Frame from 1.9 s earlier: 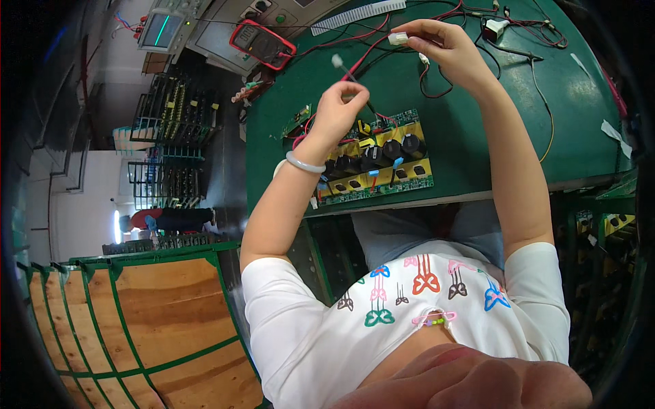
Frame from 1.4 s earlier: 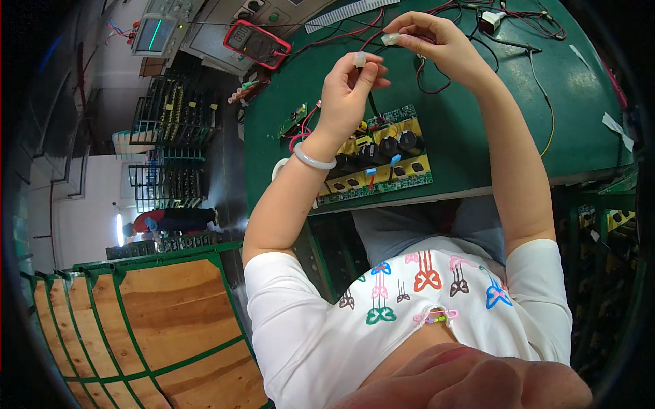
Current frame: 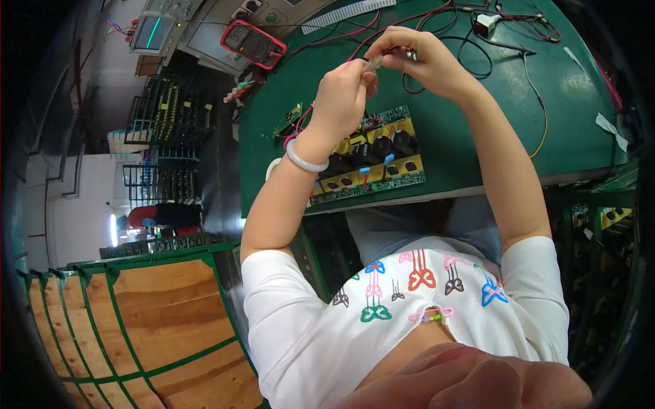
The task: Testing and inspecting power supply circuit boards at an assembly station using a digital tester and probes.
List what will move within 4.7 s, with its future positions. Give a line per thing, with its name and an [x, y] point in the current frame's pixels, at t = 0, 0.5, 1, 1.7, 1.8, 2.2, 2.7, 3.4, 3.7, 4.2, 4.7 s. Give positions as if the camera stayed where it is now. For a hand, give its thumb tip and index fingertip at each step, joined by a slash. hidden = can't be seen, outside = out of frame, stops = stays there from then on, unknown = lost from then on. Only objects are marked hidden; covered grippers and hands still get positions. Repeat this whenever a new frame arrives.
white test-lead plug with thin red and black wires: [376, 62] [409, 51] stops
white board connector on black-sleeved cable: [367, 66] [400, 53] stops
oscilloscope probe with yellow ground lead: [509, 46] [509, 46] [509, 46] [509, 46] [509, 46] [509, 46] [526, 60] [502, 124] [457, 157] [447, 179] [438, 186]
left hand: [369, 71]/[369, 80] [347, 118]/[327, 76] [294, 212]/[296, 202] [325, 220]/[329, 212] [327, 219]/[332, 211] [338, 221]/[343, 214] [413, 230]/[422, 220] [418, 246]/[425, 240] [377, 212]/[371, 204] [383, 199]/[381, 191] [384, 201]/[382, 192]
right hand: [380, 62]/[370, 56] [418, 12]/[414, 7] [511, 19]/[501, 1] [489, 18]/[490, 11] [488, 21]/[490, 14] [513, 31]/[518, 18] [536, 75]/[537, 65] [489, 128]/[491, 121] [434, 172]/[438, 161] [426, 183]/[422, 177] [425, 184]/[418, 180]

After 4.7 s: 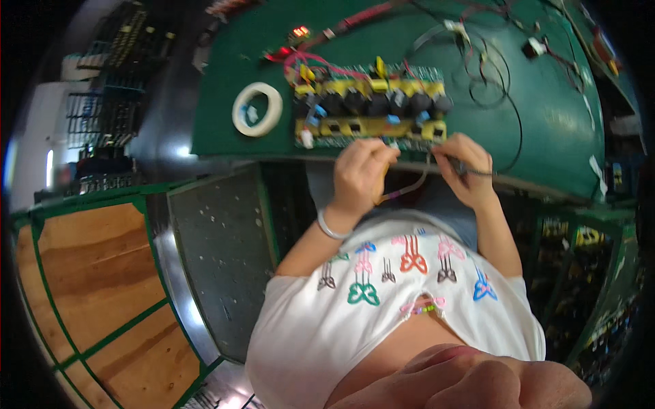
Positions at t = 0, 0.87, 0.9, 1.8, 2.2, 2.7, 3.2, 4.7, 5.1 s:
oscilloscope probe with yellow ground lead: [453, 163] [473, 163] [474, 167] [502, 145] [486, 64] [471, 63] [473, 67] [453, 66] [484, 83]
left hand: [388, 162]/[394, 152] [389, 155]/[393, 148] [389, 156]/[393, 149] [392, 159]/[398, 151] [386, 162]/[394, 153] [385, 161]/[392, 153] [390, 161]/[396, 154] [389, 160]/[395, 154] [410, 163]/[414, 153]
right hand: [439, 157]/[437, 150] [463, 154]/[461, 152] [462, 154]/[460, 151] [487, 136]/[484, 136] [471, 58]/[464, 66] [459, 59]/[455, 67] [462, 63]/[460, 72] [437, 66]/[440, 70] [481, 56]/[475, 63]

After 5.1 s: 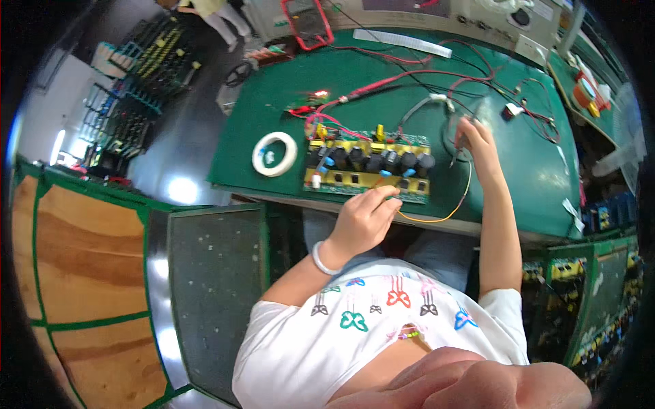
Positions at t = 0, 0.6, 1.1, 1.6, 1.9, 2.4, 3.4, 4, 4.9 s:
oscilloscope probe with yellow ground lead: [461, 144] [520, 132] stops
pink wire lead with small plug: [331, 121] [331, 121] [331, 121] [331, 121] [362, 131] [322, 115] [308, 123] [308, 118] [286, 124]
left hand: [395, 211]/[399, 202] [446, 235]/[460, 226] [332, 206]/[337, 197] [307, 137]/[305, 123] [361, 129]/[362, 117] [365, 136]/[377, 130] [304, 137]/[303, 136] [312, 140]/[312, 137] [317, 171]/[331, 152]
right hand: [461, 121]/[456, 128] [497, 108]/[513, 99] [507, 110]/[515, 89] [398, 142]/[400, 138] [392, 134]/[399, 135] [395, 135]/[402, 136] [398, 136]/[404, 136] [401, 136]/[407, 134] [449, 101]/[448, 89]

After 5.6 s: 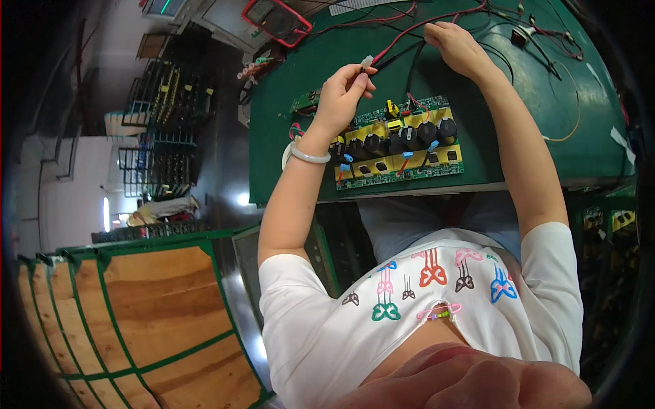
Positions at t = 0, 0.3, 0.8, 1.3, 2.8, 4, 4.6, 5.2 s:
white test-lead plug with thin red and black wires: [432, 35] [426, 38] [404, 44] [416, 32] [399, 73] [409, 80] stops
white board connector on black-sleeved cable: [421, 56] [408, 63] [384, 78] [360, 63] stops
white board connector on black-sleeved cable: hidden hidden hidden [381, 67] [388, 80] [400, 86] stops
red and black multimeter probes taped together: [382, 55] [383, 55] [370, 63] stops
left hand: [366, 75]/[373, 74] [375, 76]/[382, 73] [384, 85]/[394, 89] [377, 78]/[381, 74] [382, 89]/[380, 80] [392, 91]/[387, 67] [471, 209]/[485, 193] [480, 222]/[490, 213]
right hand: [430, 38]/[431, 34] [426, 41]/[422, 37] [414, 46]/[411, 39] [419, 35]/[421, 30] [405, 79]/[399, 68] [404, 54]/[401, 43] [513, 31]/[509, 23] [551, 68]/[549, 56]

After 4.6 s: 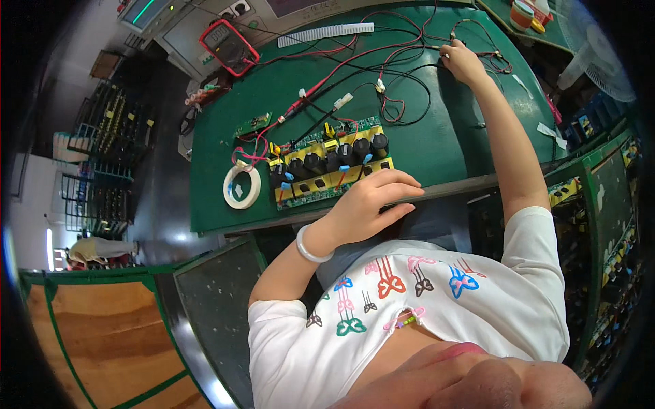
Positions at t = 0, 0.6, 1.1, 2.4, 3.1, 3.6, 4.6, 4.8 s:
oscilloscope probe with yellow ground lead: [474, 81] [478, 83] [439, 89] [345, 204] [341, 204] [341, 210] [357, 204] [353, 203]
left hand: [409, 212]/[421, 195] [420, 224]/[428, 214] [454, 234]/[459, 180] [300, 215]/[294, 211] [296, 213]/[294, 208] [304, 216]/[300, 211] [299, 210]/[296, 207] [295, 210]/[293, 208]
right hand: [443, 58]/[440, 52] [477, 86]/[477, 76] [440, 96]/[437, 89] [337, 208]/[330, 199] [337, 208]/[326, 198] [340, 208]/[331, 202] [352, 207]/[343, 199] [351, 205]/[341, 197]

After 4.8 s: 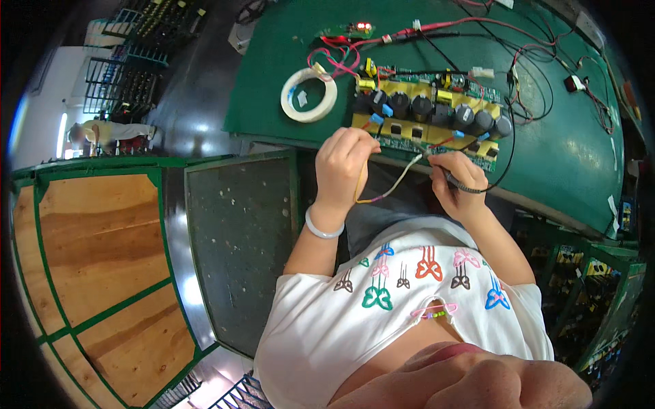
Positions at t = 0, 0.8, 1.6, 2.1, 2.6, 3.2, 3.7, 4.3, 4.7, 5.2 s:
oscilloscope probe with yellow ground lead: [446, 173] [465, 95] [454, 59] [447, 59] [449, 62] [448, 64] [429, 64] stops
right hand: [437, 172]/[434, 159] [464, 93]/[460, 95] [440, 59]/[453, 66] [435, 59]/[449, 69] [439, 60]/[451, 71] [441, 60]/[450, 70] [422, 63]/[426, 67] stops

